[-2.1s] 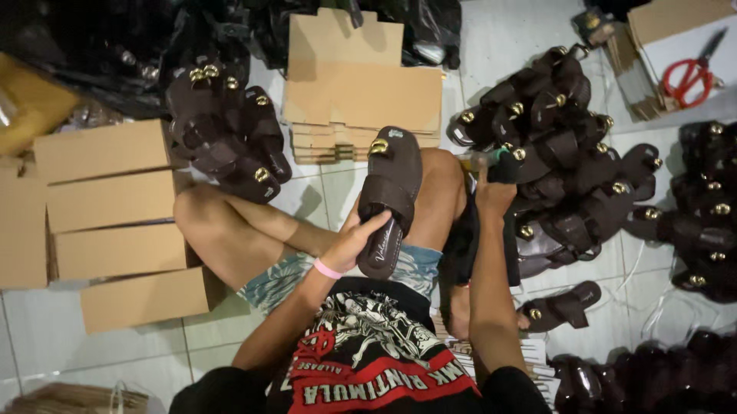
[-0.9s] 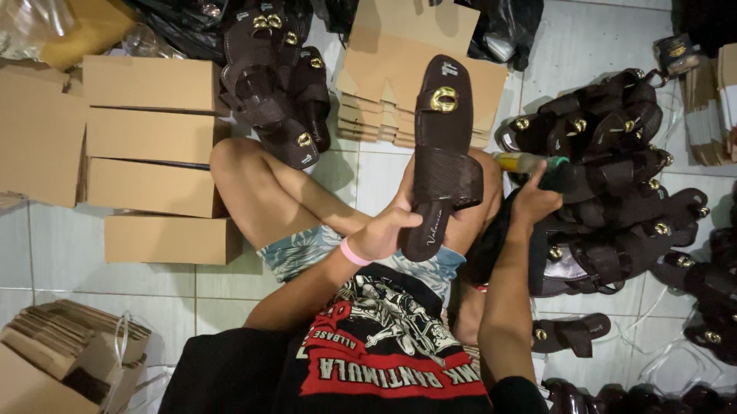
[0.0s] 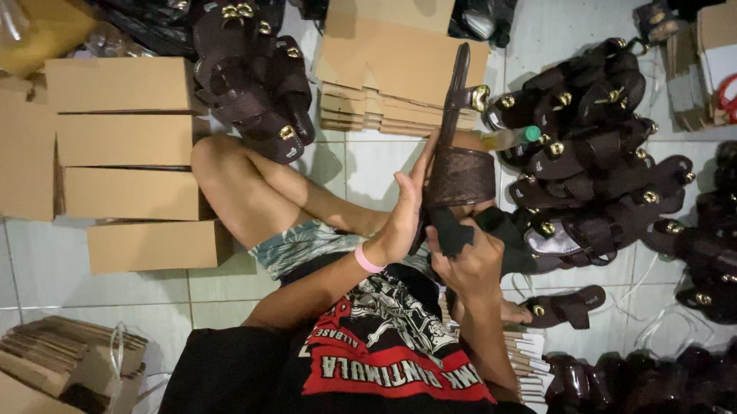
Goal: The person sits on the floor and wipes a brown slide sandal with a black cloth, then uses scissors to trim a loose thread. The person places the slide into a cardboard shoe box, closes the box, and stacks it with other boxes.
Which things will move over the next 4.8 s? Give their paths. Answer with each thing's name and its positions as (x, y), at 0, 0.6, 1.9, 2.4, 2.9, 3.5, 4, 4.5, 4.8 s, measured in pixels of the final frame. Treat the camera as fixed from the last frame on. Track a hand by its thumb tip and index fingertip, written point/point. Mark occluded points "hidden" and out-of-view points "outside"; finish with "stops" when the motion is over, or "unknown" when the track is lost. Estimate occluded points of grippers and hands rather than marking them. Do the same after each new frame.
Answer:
brown slide sandal with gold ornament: (454, 152) (422, 148) (409, 162) (394, 174) (415, 176) (438, 174) (453, 183) (450, 191) (450, 190)
black cloth: (484, 236) (477, 237) (470, 245) (463, 220) (466, 219) (487, 217) (495, 249) (515, 229) (479, 216)
left hand: (399, 174)/(439, 133) (383, 173)/(435, 186) (393, 178)/(408, 183) (370, 184)/(388, 204) (388, 192)/(403, 208) (406, 206)/(420, 197) (413, 225)/(426, 217) (412, 234)/(424, 194) (406, 230)/(420, 195)
right hand: (431, 227)/(446, 236) (439, 253)/(460, 245) (439, 257)/(454, 243) (470, 141)/(479, 135) (475, 137)/(477, 131) (488, 195)/(486, 202) (464, 236)/(469, 233) (486, 216)/(512, 214) (465, 220)/(476, 208)

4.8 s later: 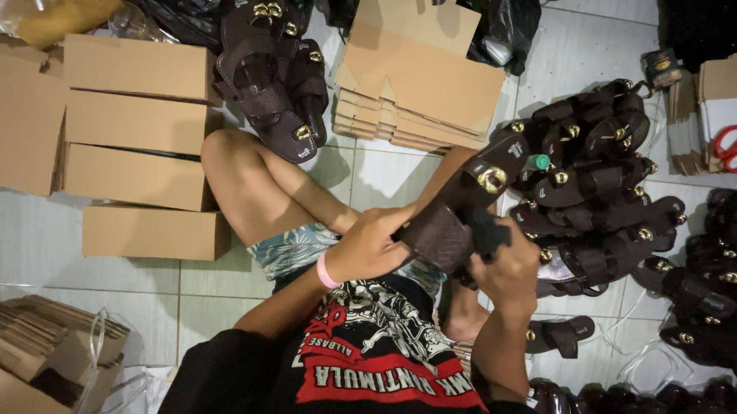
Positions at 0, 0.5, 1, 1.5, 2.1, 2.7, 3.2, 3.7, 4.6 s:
brown slide sandal with gold ornament: (463, 207) (425, 190) (420, 164) (421, 152) (449, 170) (449, 160) (452, 159) (425, 163) (449, 170)
black cloth: (486, 236) (492, 241) (477, 250) (482, 251) (531, 210) (478, 253) (470, 259) (482, 301) (491, 291)
left hand: (416, 243)/(433, 210) (402, 193)/(423, 199) (416, 199)/(419, 170) (411, 210)/(399, 154) (411, 231)/(401, 172) (432, 282)/(408, 173) (424, 285)/(410, 179) (387, 177)/(411, 190) (406, 219)/(419, 214)
right hand: (471, 238)/(484, 228) (495, 228)/(501, 215) (434, 252)/(447, 252) (469, 243)/(504, 238) (497, 190)/(508, 190) (441, 244)/(445, 244) (426, 265)/(440, 253) (510, 320)/(510, 309) (477, 246)/(483, 228)

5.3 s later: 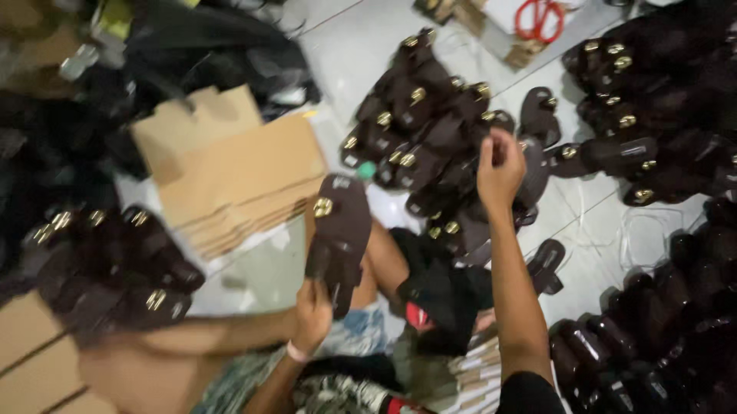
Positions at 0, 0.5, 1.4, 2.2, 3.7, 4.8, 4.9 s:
brown slide sandal with gold ornament: (339, 239) (397, 258) (325, 278) (328, 302) (335, 277) stops
red-handled scissors: (539, 17) (541, 7) (467, 289) (351, 175) (430, 292) (405, 311) (404, 310)
left hand: (320, 277)/(327, 277) (345, 251)/(339, 229) (309, 318)/(308, 292) (310, 333)/(307, 316) (356, 314)/(337, 313) (351, 334)/(342, 331) (349, 333)/(342, 332)
right hand: (487, 138)/(492, 129) (523, 16)/(550, 9) (452, 268)/(463, 270) (346, 180)/(346, 162) (428, 302)/(438, 289) (404, 321)/(415, 312) (405, 314)/(415, 310)

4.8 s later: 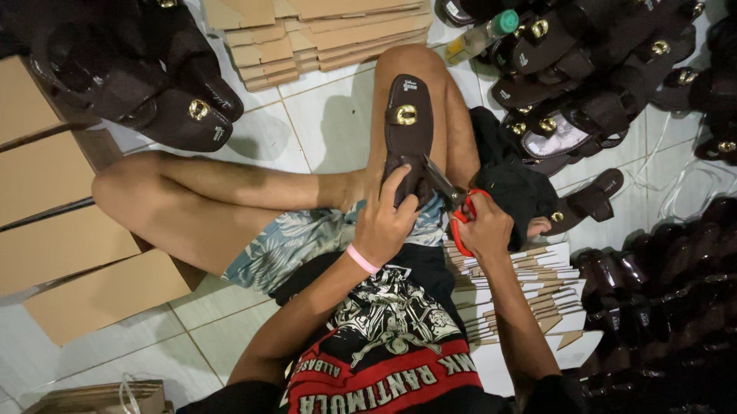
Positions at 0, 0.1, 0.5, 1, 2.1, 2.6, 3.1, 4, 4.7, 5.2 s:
brown slide sandal with gold ornament: (408, 144) (411, 142) (411, 140) (407, 141) (421, 141) (469, 125) (445, 117) (447, 136) (439, 142) (438, 126)
black cloth: (510, 178) (510, 178) (510, 178) (510, 178) (510, 178) (510, 178) (510, 178) (493, 201) (510, 193) (521, 178)
red-handled scissors: (456, 204) (456, 202) (455, 199) (469, 204) (473, 209) (664, 111) outside hidden hidden hidden
left hand: (415, 210)/(410, 203) (414, 208)/(410, 203) (417, 212)/(411, 205) (416, 209)/(400, 206) (412, 218)/(403, 209) (412, 195)/(427, 149) (403, 176)/(407, 133) (403, 201)/(418, 171) (409, 198)/(392, 139) (495, 227)/(517, 211)
right hand: (451, 213)/(469, 207) (455, 207)/(470, 205) (460, 201)/(467, 202) (469, 204)/(477, 197) (460, 205)/(478, 212) (653, 93)/(659, 108) outside (470, 131)/(475, 128) (504, 154)/(503, 142) (526, 229)/(528, 209)

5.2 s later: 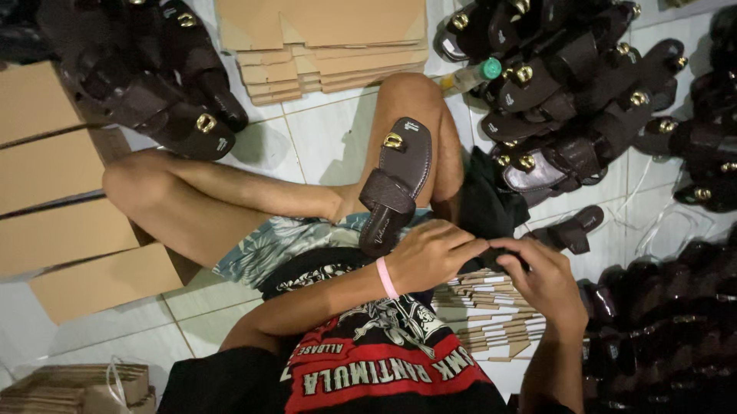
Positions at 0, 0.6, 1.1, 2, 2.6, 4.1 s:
brown slide sandal with gold ornament: (395, 186) (395, 186) (395, 186) (405, 173) (412, 185) (402, 171)
black cloth: (489, 213) (471, 216) (467, 221) (471, 177) (485, 168) (471, 184)
plastic bottle with green cap: (470, 77) (470, 77) (470, 77) (466, 77) (527, 84) (468, 72)
left hand: (465, 254)/(484, 242) (473, 230)/(467, 222) (452, 209)/(451, 199) (404, 219)/(375, 170) (402, 233)/(366, 201) (402, 221)/(382, 170)
right hand: (496, 258)/(498, 239) (483, 233)/(494, 211) (485, 242)/(487, 243) (464, 78)/(485, 67) (575, 94)/(581, 108) (493, 113)/(498, 104)

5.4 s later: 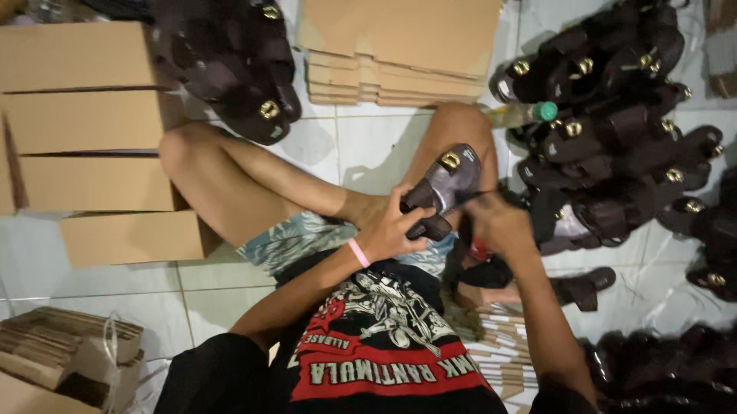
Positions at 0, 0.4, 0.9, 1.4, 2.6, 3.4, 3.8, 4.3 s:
brown slide sandal with gold ornament: (441, 193) (377, 166) (373, 185) (298, 124) (279, 102) (279, 102) (279, 102) hidden
black cloth: (489, 247) (509, 232) (522, 228) (522, 228) (522, 228) hidden hidden hidden
foldable cardboard shoe box: (397, 29) (397, 29) (397, 29) (397, 29) (397, 29) (375, 19) (382, 27) (401, 39)
left hand: (424, 241)/(431, 210) (392, 211)/(378, 169) (360, 184)/(390, 156) (262, 125)/(239, 86) (345, 68)/(352, 56) (328, 34)/outside (344, 47)/outside (361, 55)/(371, 36)
right hand: (473, 218)/(462, 206) (490, 223)/(494, 208) (448, 171)/(432, 159) (346, 129)/(339, 122) (452, 60)/(478, 47) (437, 54)/(447, 55) (400, 52)/(416, 58) (482, 67)/(499, 50)

